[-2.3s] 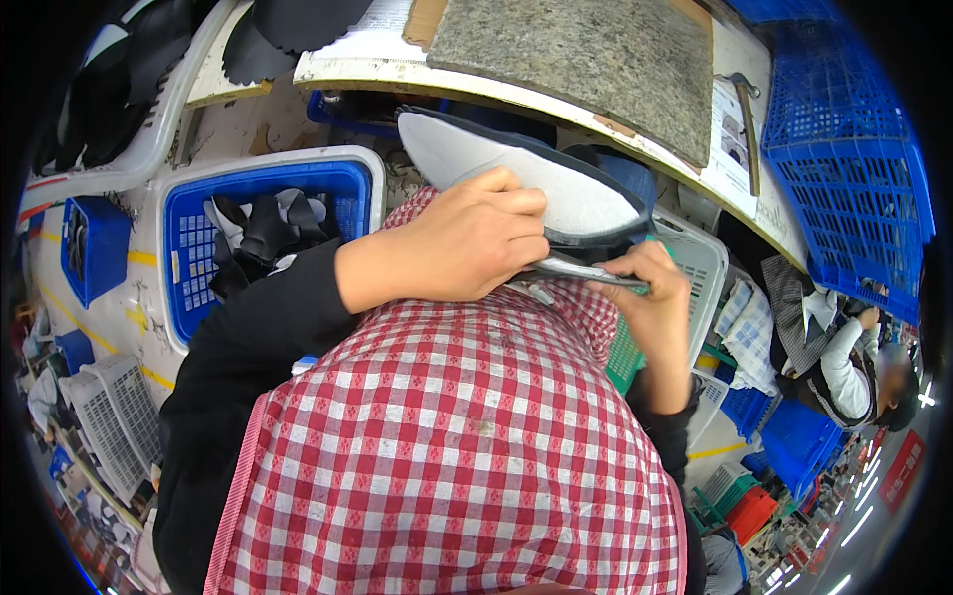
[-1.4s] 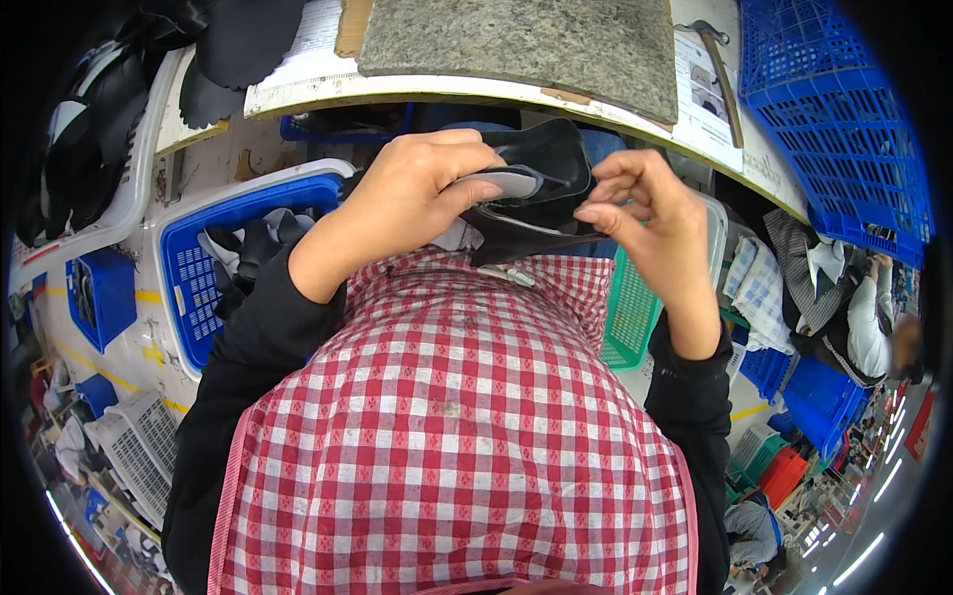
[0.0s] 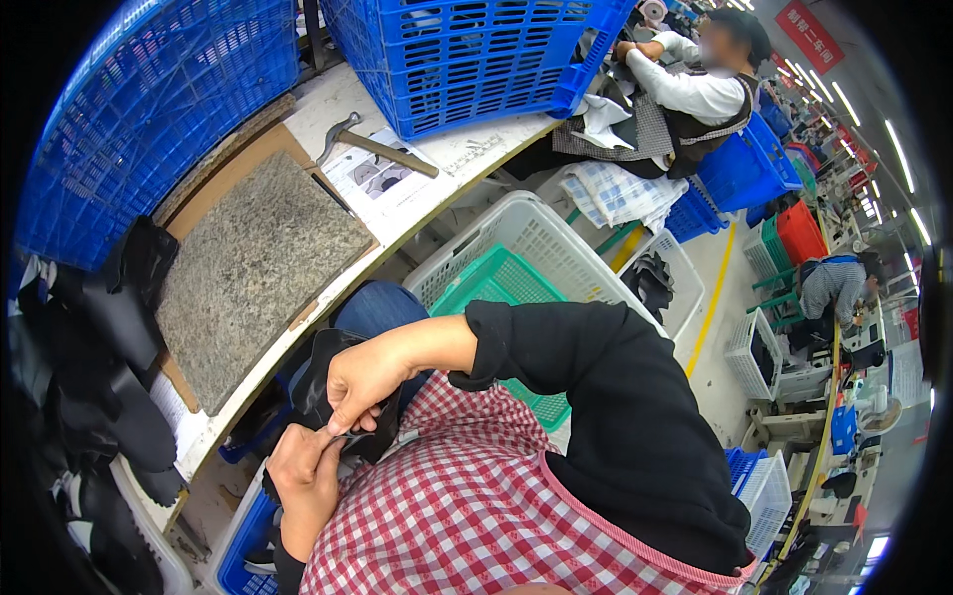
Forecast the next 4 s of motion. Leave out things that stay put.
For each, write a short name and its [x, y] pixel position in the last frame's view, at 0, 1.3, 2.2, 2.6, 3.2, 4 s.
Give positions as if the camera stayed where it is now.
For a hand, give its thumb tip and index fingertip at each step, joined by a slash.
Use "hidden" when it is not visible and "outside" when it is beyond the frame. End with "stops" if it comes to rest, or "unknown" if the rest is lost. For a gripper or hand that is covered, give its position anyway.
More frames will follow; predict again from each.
black leather shoe upper: [345, 399] [341, 418] [348, 394] [351, 397] [360, 422] [354, 429]
left hand: [338, 440]/[334, 433] [349, 489]/[353, 473] [327, 368]/[324, 361] [378, 454]/[388, 433] [360, 380]/[354, 383] [341, 386]/[342, 386]
right hand: [330, 431]/[359, 428] [366, 359]/[373, 369] [367, 383]/[363, 374] [375, 379]/[364, 370] [385, 390]/[368, 391] [375, 399]/[362, 401]

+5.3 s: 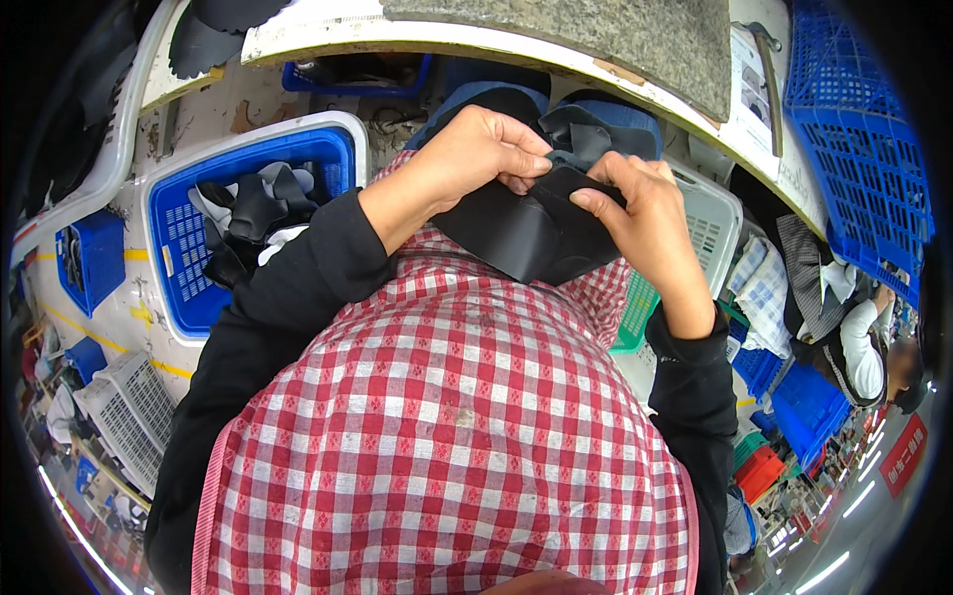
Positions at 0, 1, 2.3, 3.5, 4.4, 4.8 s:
left hand: [544, 163]/[551, 158] [537, 163]/[547, 159] [576, 176]/[557, 173] [556, 182]/[569, 132] [538, 185]/[544, 173] [531, 172]/[540, 165]
right hand: [578, 195]/[598, 184] [568, 192]/[589, 180] [588, 212]/[605, 195] [579, 178]/[588, 162] [591, 235]/[606, 205] [582, 218]/[588, 196]

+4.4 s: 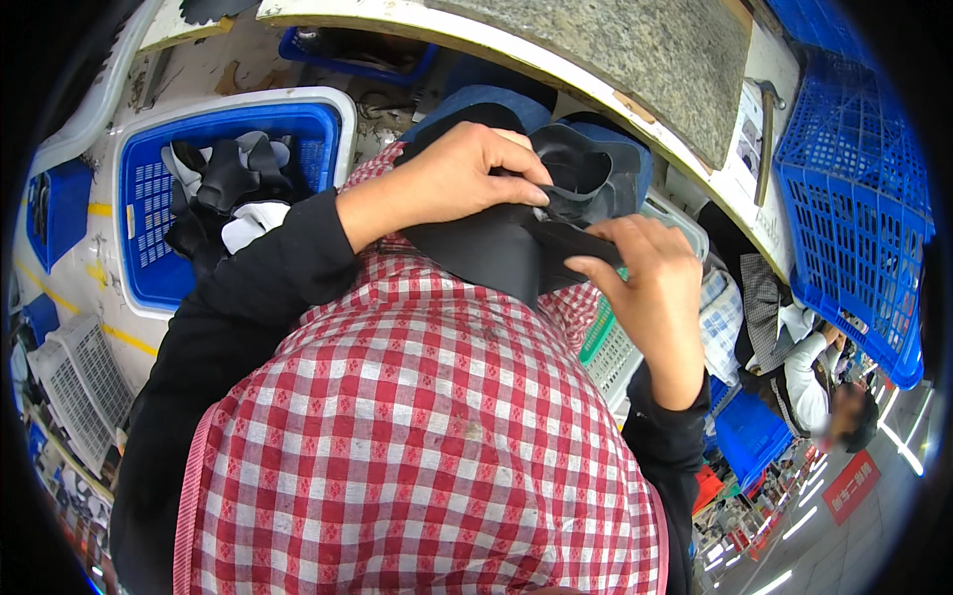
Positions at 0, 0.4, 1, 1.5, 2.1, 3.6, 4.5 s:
left hand: [538, 203]/[544, 191] [535, 189]/[542, 183] [541, 182]/[550, 173] [538, 182]/[547, 179] [533, 189]/[542, 185] [538, 189]/[532, 181] [533, 222]/[541, 210]
right hand: [582, 260]/[602, 234] [574, 241]/[583, 221] [563, 228]/[591, 204] [561, 224]/[595, 199] [560, 221]/[594, 199] [556, 225]/[577, 199] [582, 206]/[600, 203]

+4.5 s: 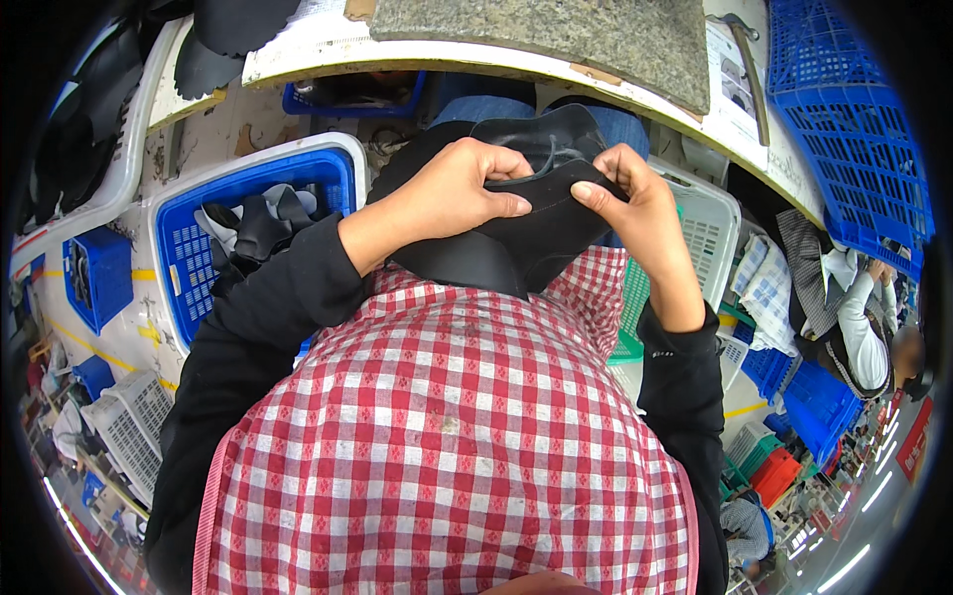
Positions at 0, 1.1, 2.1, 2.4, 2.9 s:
black leather shoe upper: [514, 223] [509, 215] [500, 203] [498, 202] [520, 229]
left hand: [525, 209]/[531, 196] [539, 197]/[552, 183] [557, 162]/[558, 167] [553, 154]/[553, 161] [570, 169]/[589, 151]
right hand: [570, 183]/[588, 177] [563, 194]/[600, 167] [541, 195]/[566, 183] [540, 190]/[567, 182] [562, 186]/[571, 176]

